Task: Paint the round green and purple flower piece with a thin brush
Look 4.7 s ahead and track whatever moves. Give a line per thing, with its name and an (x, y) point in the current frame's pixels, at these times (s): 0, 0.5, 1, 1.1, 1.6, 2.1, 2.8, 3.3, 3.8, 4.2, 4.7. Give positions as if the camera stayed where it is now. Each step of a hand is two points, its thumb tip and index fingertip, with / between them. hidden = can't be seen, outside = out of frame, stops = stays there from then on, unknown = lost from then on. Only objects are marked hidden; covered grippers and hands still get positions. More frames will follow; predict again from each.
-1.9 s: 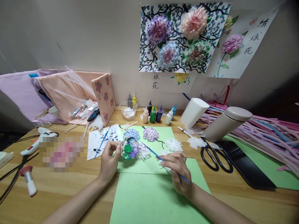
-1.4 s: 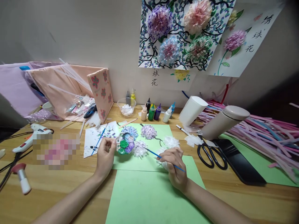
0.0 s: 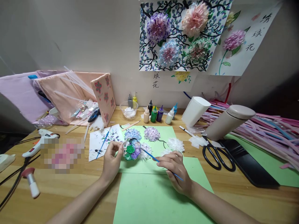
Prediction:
small round paint palette with green and purple paint: (132, 149) (132, 150) (128, 145) (127, 145) (128, 145) (128, 145) (132, 148) (133, 148) stops
thin blue paintbrush: (160, 162) (159, 162) (168, 160) (167, 161) (165, 161) (164, 161) (160, 162) stops
left hand: (122, 145)/(120, 150) (123, 146)/(121, 150) (118, 141)/(116, 146) (117, 141)/(116, 146) (118, 142)/(117, 146) (119, 141)/(117, 146) (122, 144)/(120, 148) (123, 144)/(120, 146) (125, 146)/(121, 145) stops
right hand: (167, 172)/(157, 166) (165, 169)/(156, 165) (171, 162)/(165, 162) (170, 162)/(164, 163) (169, 163)/(162, 163) (169, 163)/(162, 164) (163, 165)/(155, 163) (162, 164)/(155, 162) (163, 165)/(155, 161) stops

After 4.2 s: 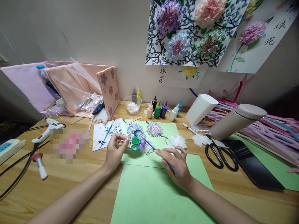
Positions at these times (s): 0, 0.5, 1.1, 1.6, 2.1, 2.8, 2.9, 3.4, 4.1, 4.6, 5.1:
small round paint palette with green and purple paint: (137, 141) (137, 140) (133, 135) (133, 135) (133, 136) (136, 140) stops
thin blue paintbrush: (161, 156) (161, 155) (166, 155) (169, 157) (165, 156) (160, 153) (161, 153) (160, 154) stops
right hand: (164, 158)/(155, 151) (165, 159)/(157, 152) (171, 157)/(163, 157) (173, 158)/(164, 158) (171, 158)/(163, 157) (166, 158)/(157, 153) (166, 158)/(157, 153) (164, 158)/(156, 152) stops

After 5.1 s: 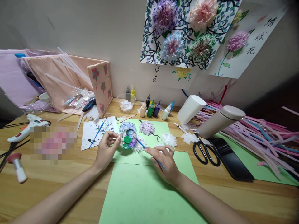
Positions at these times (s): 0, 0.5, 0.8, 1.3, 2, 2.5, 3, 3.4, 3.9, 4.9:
small round paint palette with green and purple paint: (129, 139) (129, 139) (129, 139) (124, 133) (125, 135) (127, 138) (129, 138) (129, 138) (129, 138) (126, 134)
thin blue paintbrush: (150, 153) (152, 152) (152, 153) (164, 151) (159, 152) (153, 155) (157, 155) (155, 155) (159, 154) (166, 152)
left hand: (121, 137)/(117, 137) (120, 137)/(117, 137) (120, 137)/(117, 137) (115, 133)/(112, 134) (116, 134)/(113, 135) (119, 136)/(114, 134) (120, 138)/(115, 135) (121, 138)/(115, 135) (121, 138)/(115, 135) (118, 135)/(112, 133)
right hand: (153, 155)/(146, 151) (156, 155)/(148, 150) (156, 156)/(148, 151) (169, 153)/(160, 153) (165, 157)/(157, 153) (158, 160)/(149, 156) (162, 159)/(152, 156) (161, 158)/(152, 156) (164, 158)/(155, 155) (170, 152)/(162, 154)

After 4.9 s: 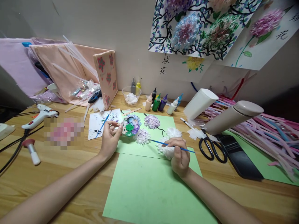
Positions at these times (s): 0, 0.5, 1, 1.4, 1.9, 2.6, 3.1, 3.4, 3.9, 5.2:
small round paint palette with green and purple paint: (131, 126) (131, 127) (132, 128) (132, 129) (133, 130) stops
thin blue paintbrush: (171, 146) (170, 142) (169, 143) (161, 147) stops
left hand: (123, 126)/(117, 124) (123, 126)/(117, 124) (124, 127)/(118, 125) (124, 128)/(119, 126) (125, 129)/(119, 126) (126, 130)/(121, 127) stops
right hand: (176, 146)/(167, 147) (175, 144)/(167, 144) (174, 146)/(166, 145) (164, 150)/(157, 147) (164, 151)/(157, 148) (162, 150)/(156, 146) stops

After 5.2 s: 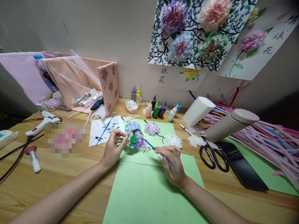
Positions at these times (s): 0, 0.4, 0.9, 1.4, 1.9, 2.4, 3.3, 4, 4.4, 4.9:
thin blue paintbrush: (159, 153) (162, 153) (162, 153) (169, 149) (167, 150) (167, 155) (161, 150) stops
left hand: (127, 138)/(123, 136) (127, 138)/(123, 136) (127, 138)/(123, 136) (124, 134)/(120, 133) (124, 133)/(119, 133) (124, 133)/(120, 132) (125, 134)/(121, 133) (126, 135)/(123, 134) stops
right hand: (164, 157)/(156, 153) (166, 158)/(159, 153) (167, 157)/(159, 153) (175, 153)/(168, 152) (172, 154)/(166, 154) (172, 155)/(165, 157) (166, 157)/(159, 154) stops

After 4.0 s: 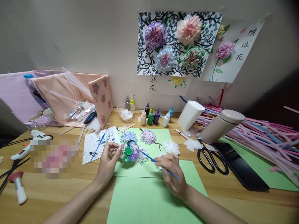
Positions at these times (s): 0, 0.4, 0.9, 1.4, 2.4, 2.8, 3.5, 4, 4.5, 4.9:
small round paint palette with green and purple paint: (130, 151) (130, 151) (130, 151) (130, 151) (125, 144) (125, 145) (126, 146) (126, 146) stops
thin blue paintbrush: (158, 164) (159, 163) (158, 163) (157, 163) (159, 171) (160, 169) (162, 164) (161, 165) (159, 166) (156, 164)
left hand: (121, 148)/(117, 147) (121, 149)/(118, 147) (122, 149)/(118, 148) (121, 149)/(118, 147) (115, 145)/(112, 145) stops
right hand: (162, 168)/(154, 166) (163, 167)/(155, 164) (163, 167)/(155, 163) (163, 168)/(155, 165) (163, 174)/(156, 174) (163, 170)/(156, 172) (166, 166)/(158, 166) (165, 166)/(159, 167) (166, 170)/(157, 168) (160, 169)/(152, 165)

